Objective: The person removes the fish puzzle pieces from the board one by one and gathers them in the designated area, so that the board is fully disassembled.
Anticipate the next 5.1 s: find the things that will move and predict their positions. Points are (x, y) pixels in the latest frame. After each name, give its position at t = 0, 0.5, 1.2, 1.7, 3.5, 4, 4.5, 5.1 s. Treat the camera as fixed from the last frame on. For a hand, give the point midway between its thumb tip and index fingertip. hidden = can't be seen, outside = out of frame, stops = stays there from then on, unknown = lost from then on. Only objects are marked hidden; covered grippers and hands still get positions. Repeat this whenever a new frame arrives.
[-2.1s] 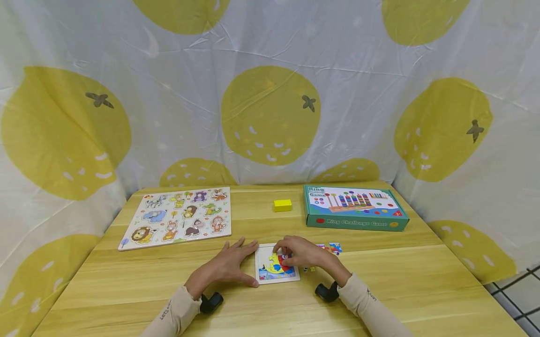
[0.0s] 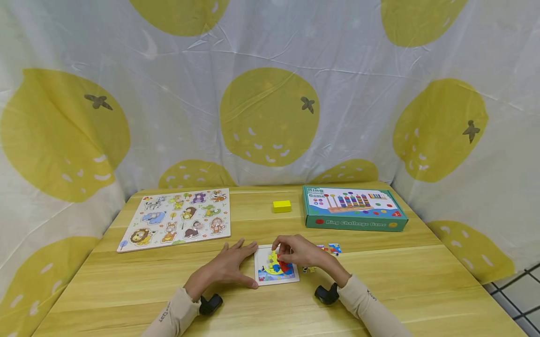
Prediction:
yellow puzzle piece with blue fin: (274, 262) (277, 259) (303, 257) (318, 259) (325, 265) stops
right hand: (269, 257) (272, 253) (299, 251) (314, 256) (320, 261) (321, 261) (321, 261) (313, 256)

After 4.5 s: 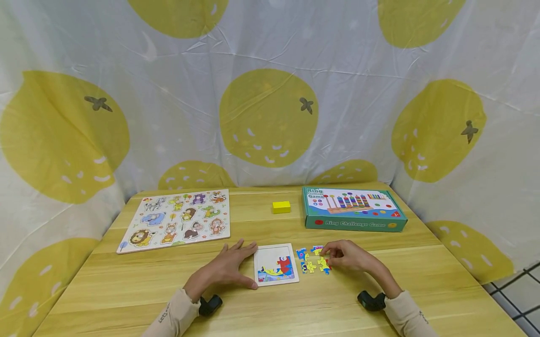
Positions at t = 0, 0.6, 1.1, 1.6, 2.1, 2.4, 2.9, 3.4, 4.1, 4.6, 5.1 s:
right hand: (320, 261) (312, 256) (282, 257) (278, 262) (279, 265) (280, 265) (279, 265) (279, 265) (279, 264) stops

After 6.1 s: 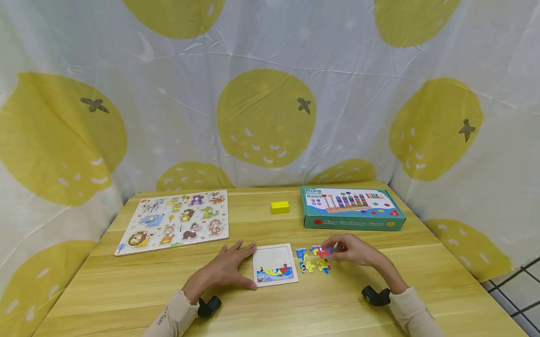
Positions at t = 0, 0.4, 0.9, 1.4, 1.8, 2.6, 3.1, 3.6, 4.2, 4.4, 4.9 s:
red and blue fish tail puzzle piece: (326, 253) (334, 261) stops
right hand: (320, 254) (331, 262) (334, 264) (335, 264) (335, 264) (306, 253) (270, 266) (263, 274) stops

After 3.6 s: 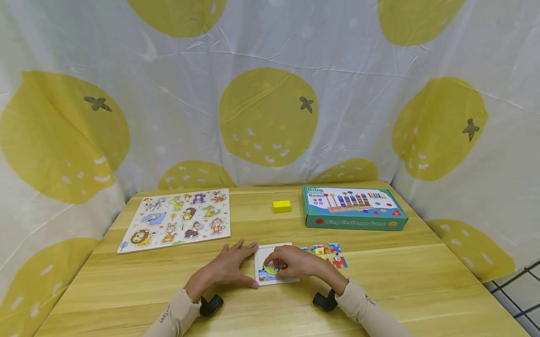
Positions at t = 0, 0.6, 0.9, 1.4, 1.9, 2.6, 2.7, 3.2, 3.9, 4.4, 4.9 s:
blue corner puzzle piece with yellow tip: (263, 275) (264, 275) (264, 275) (264, 274) (264, 274) (264, 273) (264, 273) (264, 271) (296, 269) (315, 281) (313, 283)
right hand: (265, 273) (265, 274) (265, 273) (265, 273) (262, 272) (261, 270) (261, 270) (260, 266) (292, 265) (311, 277) (311, 281)

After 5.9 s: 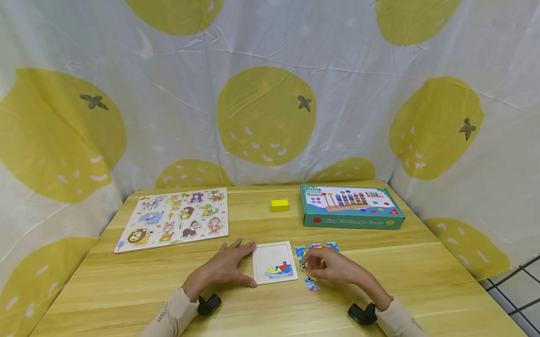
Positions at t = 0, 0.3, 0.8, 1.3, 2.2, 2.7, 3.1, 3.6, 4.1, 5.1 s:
yellow and blue edge puzzle piece: (274, 272) (274, 272) (274, 272) (274, 273) (274, 272) (274, 272) (273, 271) (273, 271) (273, 270) (298, 259)
right hand: (301, 272) (286, 266) (272, 271) (274, 271) (276, 271) (275, 272) (274, 273) (273, 272) (272, 269) (297, 258)

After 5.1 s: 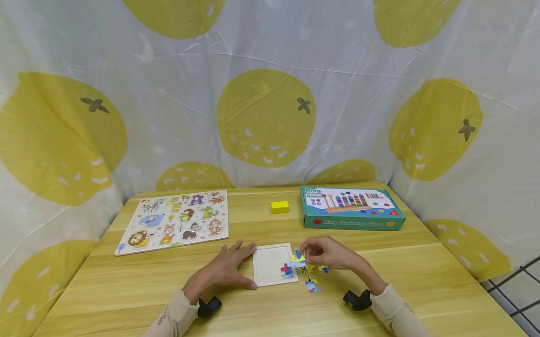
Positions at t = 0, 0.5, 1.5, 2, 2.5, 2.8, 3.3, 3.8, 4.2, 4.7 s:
yellow and blue edge puzzle piece: (298, 260) (314, 262) (329, 277) (329, 278) stops
right hand: (297, 260) (315, 263) (330, 278) (330, 279) (329, 278) (319, 270) (287, 265) (280, 271) stops

